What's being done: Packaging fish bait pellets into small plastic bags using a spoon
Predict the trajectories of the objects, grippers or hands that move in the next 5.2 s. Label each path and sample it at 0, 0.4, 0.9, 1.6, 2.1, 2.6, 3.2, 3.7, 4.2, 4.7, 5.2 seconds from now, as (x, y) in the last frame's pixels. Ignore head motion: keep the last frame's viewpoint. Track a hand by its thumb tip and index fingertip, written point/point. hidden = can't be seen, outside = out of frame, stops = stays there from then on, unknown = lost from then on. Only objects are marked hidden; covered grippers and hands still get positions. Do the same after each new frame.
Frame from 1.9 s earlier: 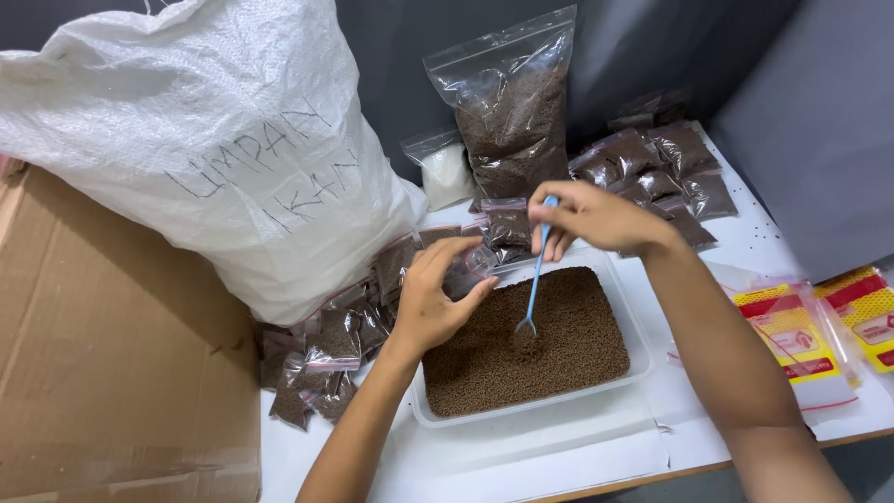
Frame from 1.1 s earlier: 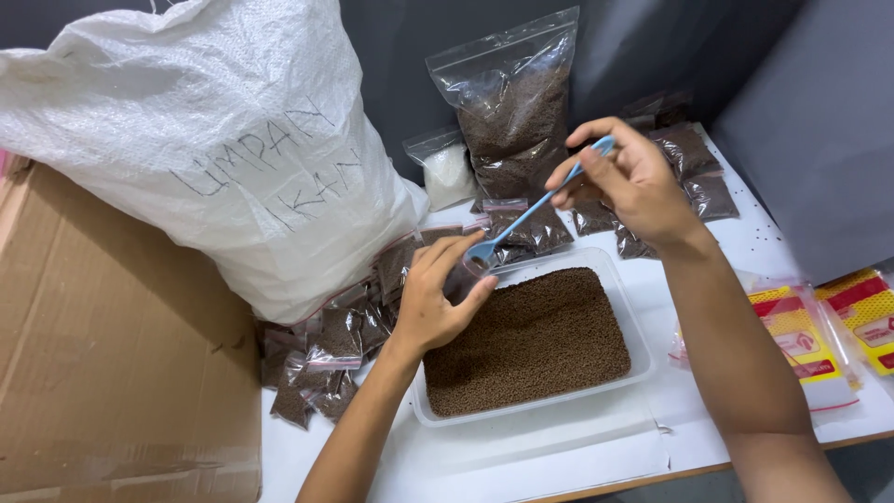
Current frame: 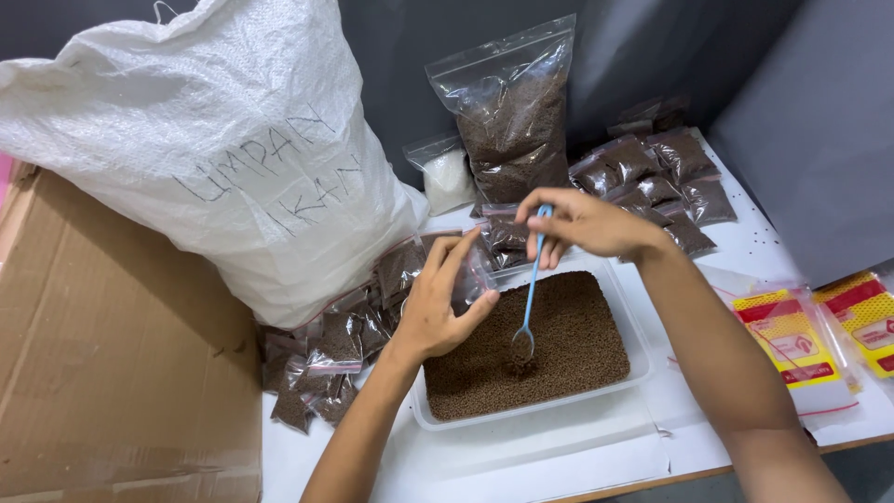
light blue long-handled spoon: (534, 282) (569, 219) (541, 206) (524, 290) (544, 250) (553, 206) (555, 204) (506, 297) (549, 244) (538, 205) (562, 187)
small clear zip bag of pellets: (471, 279) (472, 280) (468, 286) (460, 283) (468, 280) (474, 285) (429, 265) (464, 264) (469, 272) (471, 277) (429, 261)
left hand: (498, 297)/(480, 232) (501, 300)/(484, 228) (499, 290)/(491, 238) (476, 283)/(486, 252) (497, 286)/(484, 235) (507, 298)/(491, 239) (417, 247)/(435, 211) (481, 270)/(466, 221) (498, 290)/(479, 231) (502, 299)/(484, 235) (425, 244)/(433, 209)
right hand: (530, 221)/(514, 225) (586, 155)/(575, 146) (577, 153)/(573, 137) (516, 258)/(503, 261) (544, 194)/(537, 176) (582, 147)/(582, 135) (589, 144)/(583, 139) (503, 258)/(489, 252) (560, 184)/(554, 164) (568, 161)/(564, 142) (606, 134)/(599, 129)

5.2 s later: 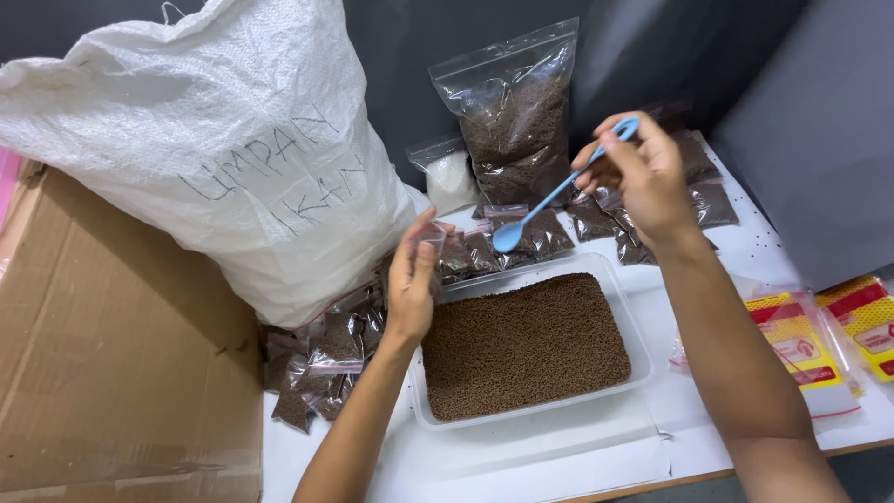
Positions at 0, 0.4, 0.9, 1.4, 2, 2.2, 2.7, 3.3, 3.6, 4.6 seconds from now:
light blue long-handled spoon: (563, 187) (524, 291) (539, 260) (556, 202) (563, 211) (536, 239) (517, 276) (515, 297) (532, 269) (574, 216)
small clear zip bag of pellets: (430, 260) (431, 260) (474, 278) stops
left hand: (427, 242)/(435, 209) (435, 250)/(440, 219) (505, 296)/(489, 237) (505, 295)/(495, 242) (496, 285)/(486, 238) (498, 287)/(492, 241) (501, 287)/(501, 248) (509, 299)/(495, 240) (510, 303)/(500, 246) (507, 296)/(493, 236)
right hand: (607, 134)/(600, 130) (515, 255)/(500, 256) (541, 198)/(528, 205) (591, 146)/(584, 142) (589, 144)/(579, 144) (541, 186)/(529, 190) (512, 227)/(502, 234) (508, 254)/(494, 251) (536, 207)/(524, 201) (587, 149)/(576, 161)

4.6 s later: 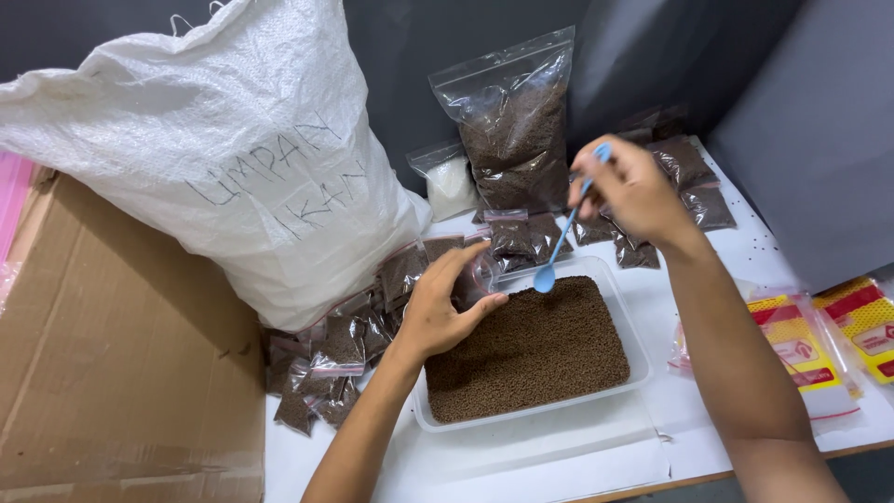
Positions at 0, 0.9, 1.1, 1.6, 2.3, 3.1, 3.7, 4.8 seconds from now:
light blue long-handled spoon: (571, 219) (562, 231) (556, 215) (569, 194) (528, 286) (539, 213) (529, 300) (550, 202)
left hand: (505, 297)/(491, 239) (501, 313)/(493, 241) (498, 313)/(495, 243) (497, 296)/(488, 242) (477, 292)/(481, 241) (494, 299)/(489, 237) (499, 288)/(485, 229) (505, 296)/(487, 232)
right hand: (582, 154)/(573, 166) (576, 167)/(570, 159) (583, 155)/(577, 147) (620, 129)/(607, 134) (515, 237)/(506, 238) (576, 166)/(563, 154) (516, 263)/(507, 270) (589, 153)/(581, 140)

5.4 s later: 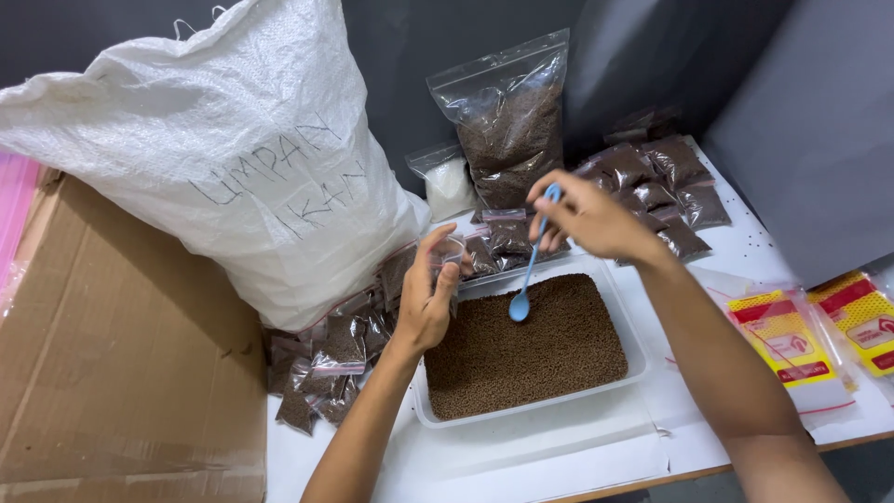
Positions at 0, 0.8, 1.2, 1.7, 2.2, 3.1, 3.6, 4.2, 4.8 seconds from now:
light blue long-handled spoon: (535, 253) (563, 210) (541, 209) (527, 263) (540, 266) (559, 185) (532, 242) (525, 284) (561, 209)
small clear zip bag of pellets: (447, 267) (475, 278) (469, 282) (471, 276) (473, 273) (463, 266) (464, 266) (472, 280) (473, 281)
left hand: (452, 262)/(456, 226) (502, 295)/(489, 238) (502, 292)/(486, 235) (501, 289)/(484, 231) (495, 291)/(481, 232) (484, 275)/(469, 224) (489, 283)/(466, 222) (498, 306)/(483, 235) (501, 305)/(485, 238)
right hand: (541, 199)/(528, 200) (590, 150)/(582, 137) (580, 157)/(568, 140) (528, 215)/(518, 219) (540, 204)/(527, 199) (607, 132)/(606, 118) (540, 189)/(535, 170) (517, 243)/(503, 238) (587, 153)/(586, 135)

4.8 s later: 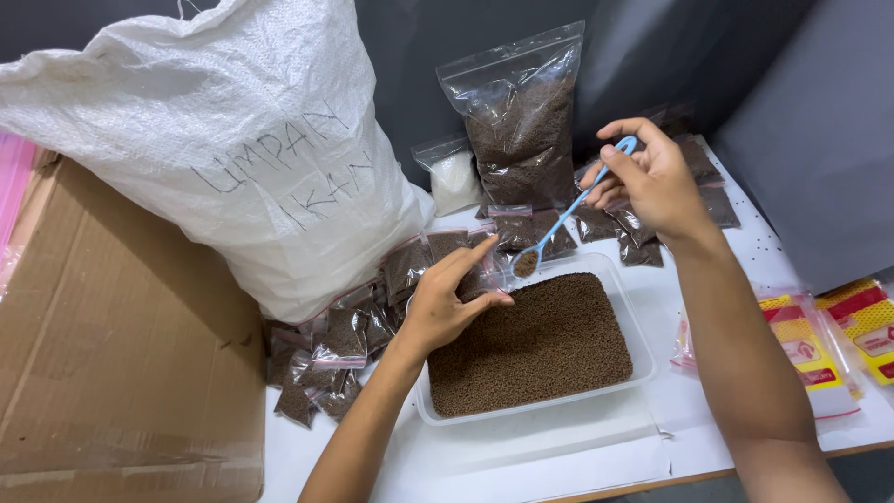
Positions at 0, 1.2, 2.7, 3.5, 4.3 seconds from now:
light blue long-handled spoon: (573, 207) (557, 270) (540, 296) (562, 202) (536, 294)
right hand: (603, 150)/(602, 132) (553, 219)/(538, 209) (523, 263)/(510, 266) (594, 146)/(591, 131) (524, 259)/(507, 253)

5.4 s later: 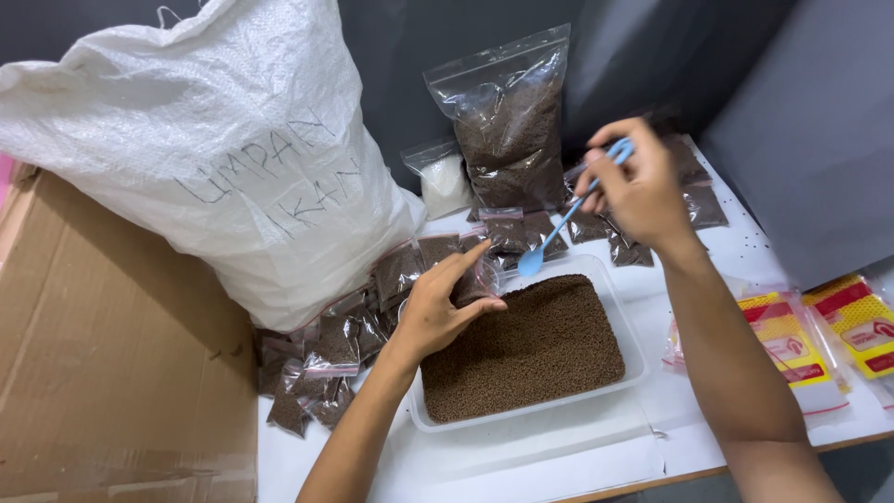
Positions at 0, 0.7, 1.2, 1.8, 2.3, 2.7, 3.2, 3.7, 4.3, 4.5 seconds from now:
light blue long-handled spoon: (576, 207) (569, 240) (549, 244) (557, 239) (539, 202) (547, 220) (550, 254) (539, 207) (527, 282) (536, 266)
left hand: (500, 309)/(487, 244) (504, 312)/(491, 242) (502, 307)/(490, 238) (494, 287)/(489, 229) (496, 286)/(487, 223) (495, 282)/(487, 224) (496, 288)/(491, 233) (499, 288)/(491, 230) (498, 290)/(491, 236) (497, 291)/(493, 239)
right hand: (592, 152)/(595, 141) (562, 191)/(552, 176) (545, 201)/(537, 203) (559, 180)/(545, 171) (562, 161)/(554, 146) (554, 172)/(543, 170) (549, 199)/(533, 194) (558, 167)/(546, 151) (520, 248)/(506, 249) (529, 220)/(517, 227)

